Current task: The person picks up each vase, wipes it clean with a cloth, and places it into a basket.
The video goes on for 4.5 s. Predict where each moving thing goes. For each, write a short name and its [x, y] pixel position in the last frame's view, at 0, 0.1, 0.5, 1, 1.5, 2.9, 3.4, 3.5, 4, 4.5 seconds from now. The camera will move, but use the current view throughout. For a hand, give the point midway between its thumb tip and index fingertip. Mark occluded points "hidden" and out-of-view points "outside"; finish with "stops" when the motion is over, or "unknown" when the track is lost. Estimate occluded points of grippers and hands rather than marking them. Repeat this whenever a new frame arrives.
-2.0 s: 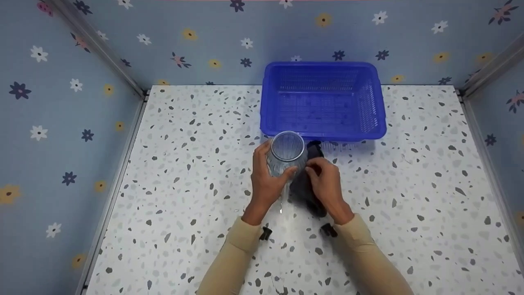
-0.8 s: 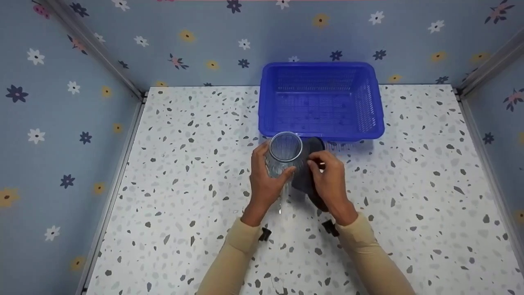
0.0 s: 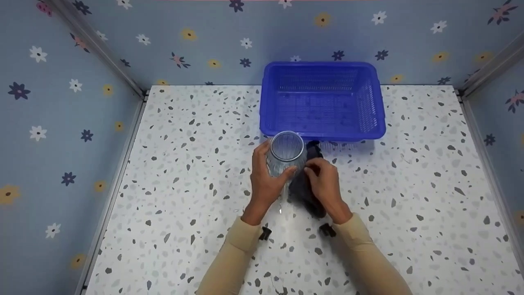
dark gray cloth: [307, 184] [310, 178] [309, 164] [310, 170] [306, 184] [306, 172] [306, 171] [306, 171] [307, 174] [306, 181]
right hand: [300, 162] [302, 159] [301, 148] [304, 152] [299, 164] [299, 155] [297, 153] [298, 152] [299, 155] [300, 160]

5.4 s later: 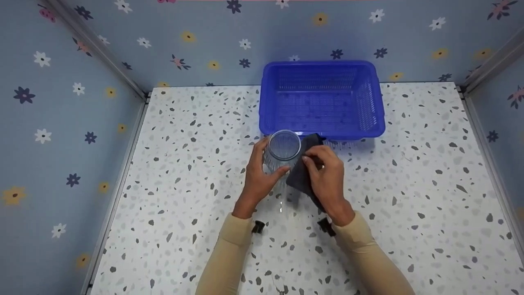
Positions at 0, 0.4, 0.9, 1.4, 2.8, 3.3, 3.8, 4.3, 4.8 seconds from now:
dark gray cloth: [306, 170] [306, 171] [304, 183] [303, 185] [306, 181] [304, 185] [305, 172] [305, 169] [304, 185]
right hand: [298, 152] [297, 152] [298, 162] [296, 167] [299, 159] [297, 166] [298, 153] [297, 152] [296, 167]

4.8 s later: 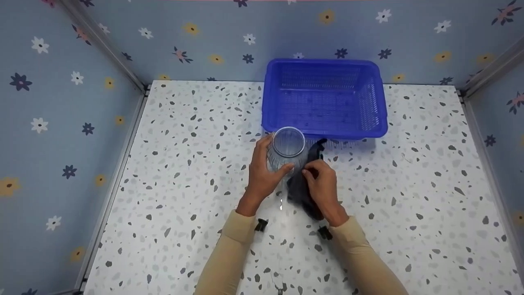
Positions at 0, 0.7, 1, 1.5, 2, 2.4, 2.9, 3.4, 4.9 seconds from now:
dark gray cloth: [305, 183] [309, 172] [309, 166] [309, 168] [307, 178] [306, 181] [307, 178] [309, 164] [308, 171]
right hand: [298, 164] [303, 153] [302, 148] [303, 151] [302, 158] [298, 163] [301, 158] [300, 146] [303, 152]

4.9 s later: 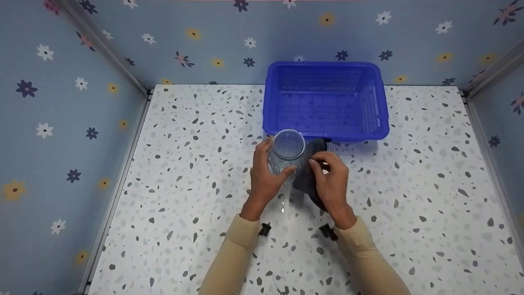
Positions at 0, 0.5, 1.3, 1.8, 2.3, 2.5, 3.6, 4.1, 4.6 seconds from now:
right hand: [304, 155] [303, 154] [301, 154] [301, 154] [300, 165] [301, 163] [300, 163] [302, 152] [302, 149]

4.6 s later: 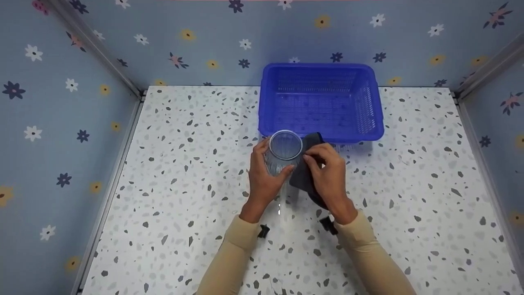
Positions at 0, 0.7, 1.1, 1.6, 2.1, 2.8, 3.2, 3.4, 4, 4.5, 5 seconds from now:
dark gray cloth: [308, 169] [305, 183] [307, 176] [308, 169] [306, 182] [307, 179] [306, 171] [307, 171] [304, 180] [305, 179] [307, 169]
right hand: [299, 151] [296, 165] [300, 157] [298, 148] [299, 161] [299, 158] [297, 148] [298, 150] [298, 163] [299, 161] [297, 148]

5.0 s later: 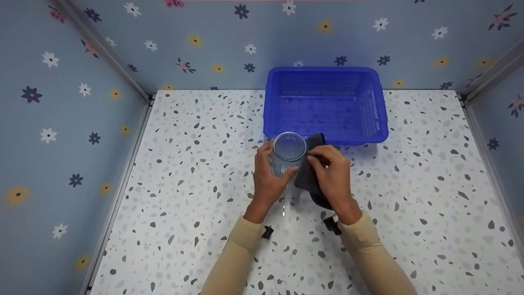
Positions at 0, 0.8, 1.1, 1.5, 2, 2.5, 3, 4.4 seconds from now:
dark gray cloth: [311, 170] [309, 185] [309, 185] [313, 174] [313, 174] [310, 175] [310, 178] [309, 173]
right hand: [301, 150] [301, 166] [301, 166] [306, 155] [306, 156] [302, 154] [303, 159] [299, 152]

